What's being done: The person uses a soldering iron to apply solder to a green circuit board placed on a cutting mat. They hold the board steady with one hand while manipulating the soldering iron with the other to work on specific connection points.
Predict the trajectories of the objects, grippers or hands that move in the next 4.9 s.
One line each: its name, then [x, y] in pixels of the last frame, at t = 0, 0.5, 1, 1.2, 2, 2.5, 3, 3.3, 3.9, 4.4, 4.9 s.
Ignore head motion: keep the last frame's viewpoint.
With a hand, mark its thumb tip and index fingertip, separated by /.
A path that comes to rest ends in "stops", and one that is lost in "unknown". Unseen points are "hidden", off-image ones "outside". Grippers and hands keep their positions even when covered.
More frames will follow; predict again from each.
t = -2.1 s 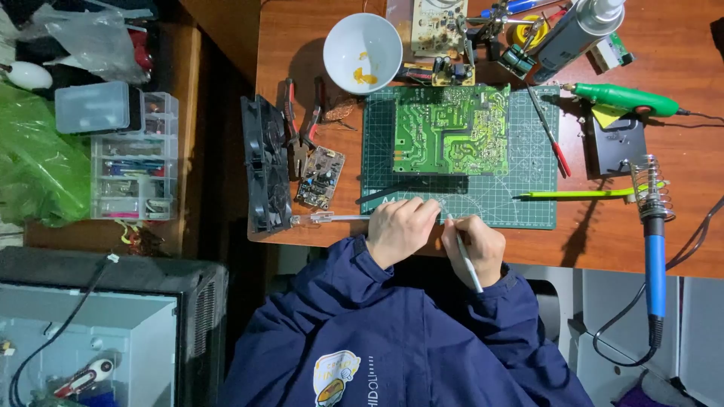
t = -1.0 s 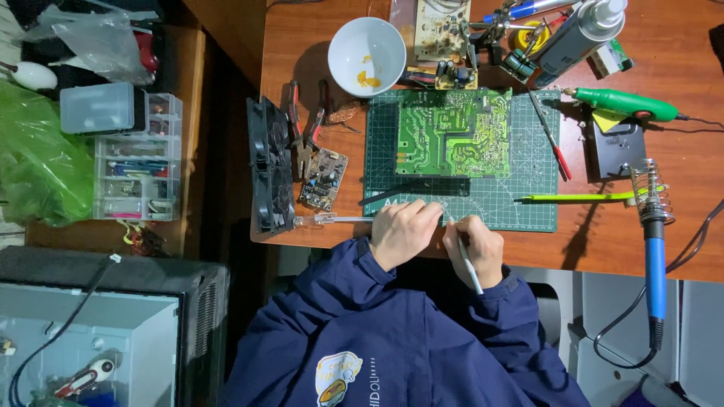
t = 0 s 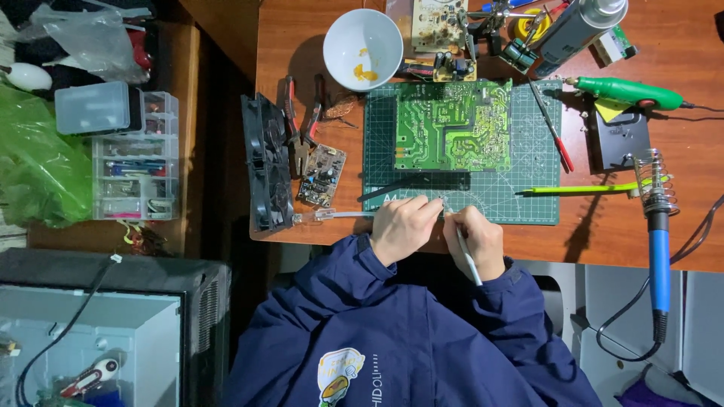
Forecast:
silver craft knife: [465, 251] [466, 251] [467, 254] [468, 253] [466, 249] [466, 245] [467, 251] [468, 250] [466, 249] [468, 249] [512, 238]
left hand: [436, 210]/[440, 211] [440, 210]/[437, 212] [441, 209]/[433, 214] [440, 209]/[431, 217] [439, 211]/[438, 214] [436, 212]/[441, 211] [438, 211]/[434, 216] [439, 211]/[432, 218] [440, 209]/[432, 217] [434, 211]/[424, 220] [439, 209]/[431, 217]
right hand: [450, 216]/[453, 228] [450, 217]/[455, 229] [456, 218]/[459, 233] [456, 218]/[459, 234] [451, 217]/[455, 230] [450, 213]/[457, 224] [453, 217]/[457, 232] [456, 216]/[459, 232] [452, 216]/[457, 232] [455, 217]/[458, 228] [499, 199]/[503, 202]

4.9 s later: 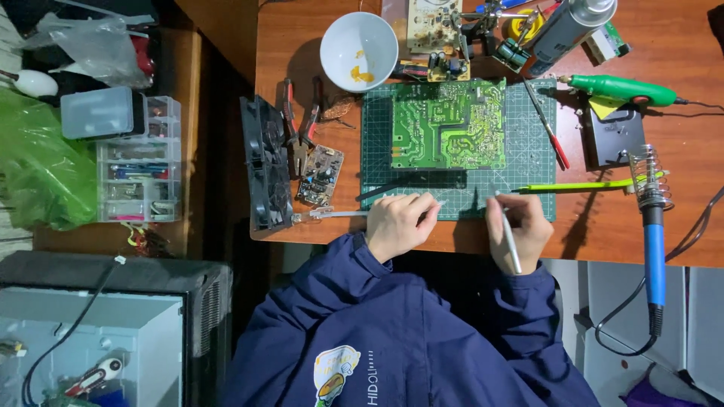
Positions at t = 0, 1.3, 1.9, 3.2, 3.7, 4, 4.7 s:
silver craft knife: [508, 234] [496, 235] [507, 231] [519, 238] [485, 242] [479, 241] [478, 241]
left hand: [434, 207]/[427, 215] [438, 208]/[433, 205] [438, 208]/[432, 206] [439, 208]/[430, 206] [436, 202]/[431, 200] stops
right hand: [494, 196]/[499, 199] [496, 214]/[484, 217] [501, 203]/[501, 193] [510, 206]/[511, 215] [467, 220]/[468, 218] [461, 223]/[462, 220] [462, 222]/[462, 221]

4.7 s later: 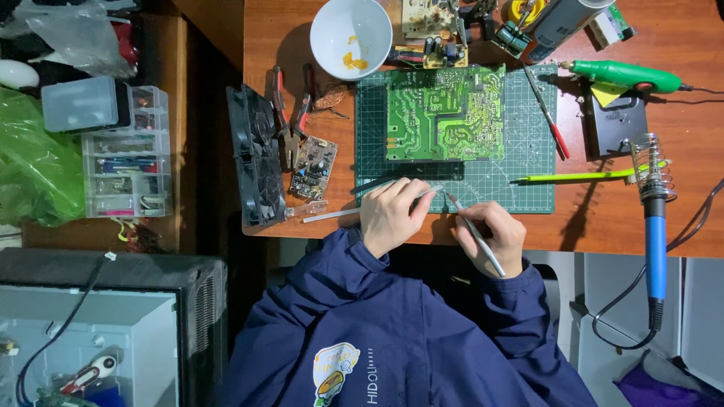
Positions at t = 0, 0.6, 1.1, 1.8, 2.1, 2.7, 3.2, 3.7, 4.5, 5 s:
silver craft knife: [476, 234] [475, 231] [475, 232] [491, 231] [520, 218] [520, 224] [481, 239] [477, 241] [466, 237] [464, 237]
right hand: [459, 215]/[460, 214] [460, 213]/[460, 212] [459, 214]/[459, 211] [478, 208]/[476, 208] [506, 193]/[505, 190] [507, 196]/[508, 196] [461, 207]/[467, 215] [461, 207]/[466, 218] [456, 210]/[457, 218] [452, 213]/[457, 221]

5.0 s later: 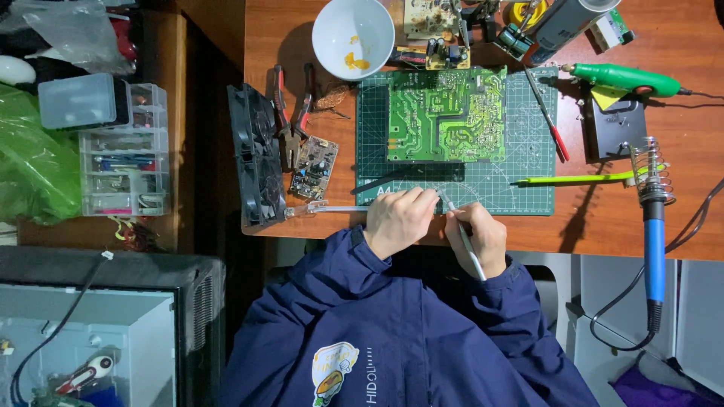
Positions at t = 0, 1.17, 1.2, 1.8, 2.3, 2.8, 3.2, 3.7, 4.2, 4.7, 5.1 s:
silver craft knife: [464, 237] [460, 234] [460, 234] [463, 236] [463, 234] [467, 239] [467, 240] [479, 245] [513, 223] [511, 226] [491, 241]
right hand: [452, 214]/[457, 221] [448, 209]/[451, 220] [448, 209]/[451, 219] [451, 208]/[454, 221] [452, 206]/[454, 218] [455, 208]/[459, 225] [456, 209]/[460, 225] [470, 209]/[473, 219] [508, 194]/[510, 198] [506, 200]/[506, 199] [469, 207]/[470, 212]

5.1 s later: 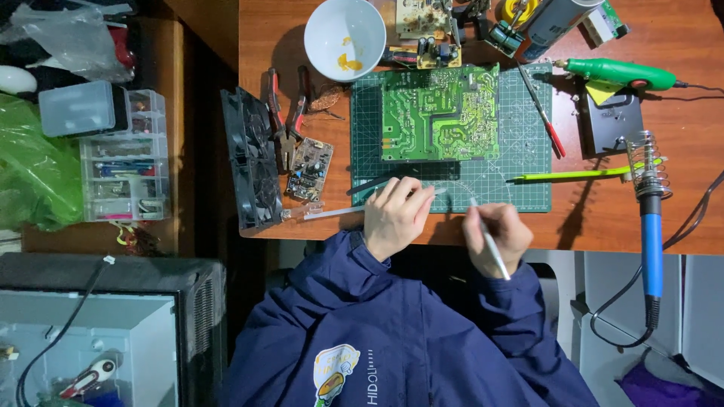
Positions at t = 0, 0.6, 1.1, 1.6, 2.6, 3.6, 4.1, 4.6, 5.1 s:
silver craft knife: [489, 239] [462, 238] [461, 239] [462, 239] [463, 238] [458, 239] [458, 236] [465, 242] [469, 242]
left hand: [432, 196]/[432, 193] [429, 198]/[428, 199] [431, 200]/[428, 202] [431, 201]/[427, 206] stops
right hand: [466, 205]/[467, 210] [451, 209]/[455, 222] [453, 211]/[455, 223] [452, 209]/[454, 224] [447, 208]/[452, 219] [451, 210]/[453, 222] [450, 208]/[451, 219] [453, 209]/[456, 222] [459, 207]/[463, 221]

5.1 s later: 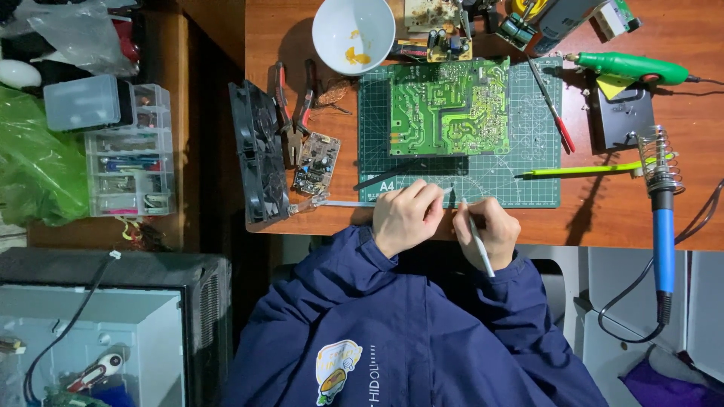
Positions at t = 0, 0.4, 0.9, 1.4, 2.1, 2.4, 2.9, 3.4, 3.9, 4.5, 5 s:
silver craft knife: [476, 237] [520, 220] [510, 215] [508, 213] [482, 234] [476, 235] stops
right hand: [467, 202]/[470, 217] [511, 184]/[513, 195] [503, 181]/[507, 189] [501, 183]/[504, 190] [464, 200]/[469, 212] [463, 202]/[466, 213] stops

